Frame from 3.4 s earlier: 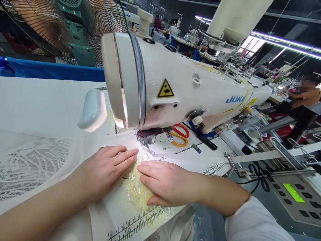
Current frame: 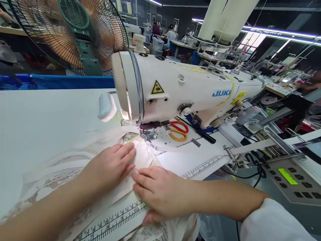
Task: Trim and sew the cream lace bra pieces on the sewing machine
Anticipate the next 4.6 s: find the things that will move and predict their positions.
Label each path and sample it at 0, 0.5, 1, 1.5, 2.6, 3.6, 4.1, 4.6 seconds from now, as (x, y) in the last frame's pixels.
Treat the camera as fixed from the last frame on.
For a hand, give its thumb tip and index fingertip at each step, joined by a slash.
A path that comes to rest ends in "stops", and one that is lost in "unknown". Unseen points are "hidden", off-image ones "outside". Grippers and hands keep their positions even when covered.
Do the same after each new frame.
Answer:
cream lace bra piece: (63, 177) (64, 175) (67, 170) (68, 167) (68, 167) (70, 158) (65, 152) hidden
left hand: (133, 163)/(136, 154) (138, 161)/(137, 152) (140, 164)/(136, 151) (142, 157)/(140, 142) (144, 153)/(141, 144) (133, 156)/(146, 153) (129, 143)/(139, 143) unknown
right hand: (137, 230)/(133, 187) (149, 203)/(146, 172) (148, 203)/(143, 171) (146, 193)/(144, 165) (145, 188)/(145, 160) (143, 182)/(145, 158) (145, 183)/(146, 159) outside/(153, 240)

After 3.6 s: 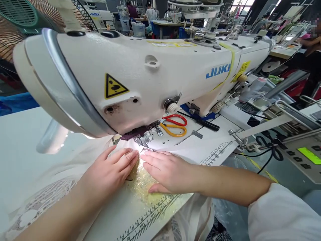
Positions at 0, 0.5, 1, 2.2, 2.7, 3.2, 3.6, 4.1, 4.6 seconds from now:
cream lace bra piece: (58, 187) (52, 181) hidden (43, 156) stops
cream lace bra piece: hidden hidden outside hidden outside (47, 216) (20, 221) (24, 206) (31, 199)
left hand: (127, 169)/(143, 161) (120, 155)/(133, 151) unknown
right hand: (145, 196)/(143, 166) (147, 196)/(144, 167) outside unknown

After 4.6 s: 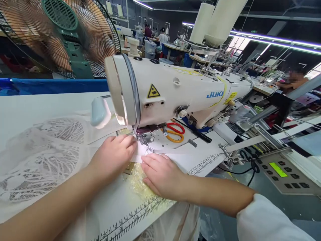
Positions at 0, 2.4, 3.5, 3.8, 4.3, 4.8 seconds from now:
cream lace bra piece: (45, 171) (62, 209) (74, 193) (79, 202) (82, 198) (62, 186)
right hand: (142, 181)/(140, 169) (148, 163)/(144, 167) (127, 213)/(124, 184) (133, 197)/(132, 168) (129, 192)/(131, 163) (143, 172)/(146, 161)

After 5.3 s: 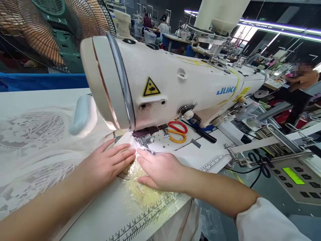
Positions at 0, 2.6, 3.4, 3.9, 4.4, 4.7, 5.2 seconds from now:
cream lace bra piece: (43, 181) (44, 148) stops
cream lace bra piece: (181, 226) (60, 196) (17, 199) (19, 193) (19, 190) (21, 190) (28, 178)
right hand: (136, 184)/(138, 160) (136, 158)/(135, 161) (155, 189)/(150, 177) (150, 189)/(146, 175) (143, 184)/(140, 170) (144, 185)/(140, 171) (145, 186)/(141, 173)

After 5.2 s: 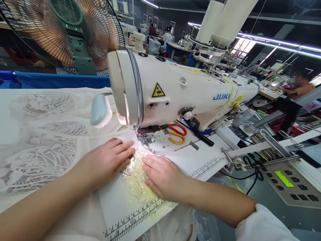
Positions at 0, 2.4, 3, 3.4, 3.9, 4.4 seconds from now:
cream lace bra piece: (43, 164) (77, 207) (81, 203) (80, 202) (80, 196) (65, 181)
right hand: (145, 181)/(142, 169) (127, 188)/(122, 176) (145, 190)/(143, 170) (146, 192)/(144, 171) (143, 189)/(143, 167) (139, 183)/(141, 161)

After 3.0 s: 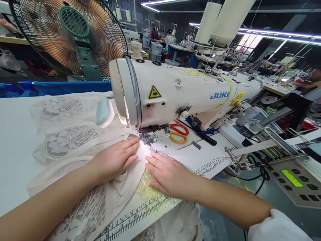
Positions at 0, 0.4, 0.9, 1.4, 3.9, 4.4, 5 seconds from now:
cream lace bra piece: (90, 197) (88, 197) (88, 193) (74, 178) (71, 150) stops
cream lace bra piece: (173, 226) (173, 226) (173, 226) (173, 226) outside (61, 194) (47, 203)
left hand: (138, 156)/(140, 145) (138, 154)/(138, 146) (138, 151)/(139, 144) (138, 170)/(144, 164) unknown
right hand: (147, 187)/(145, 168) (149, 189)/(147, 169) (146, 186)/(145, 166) (141, 180)/(143, 160) outside (142, 172)/(139, 169) (151, 166)/(145, 161)

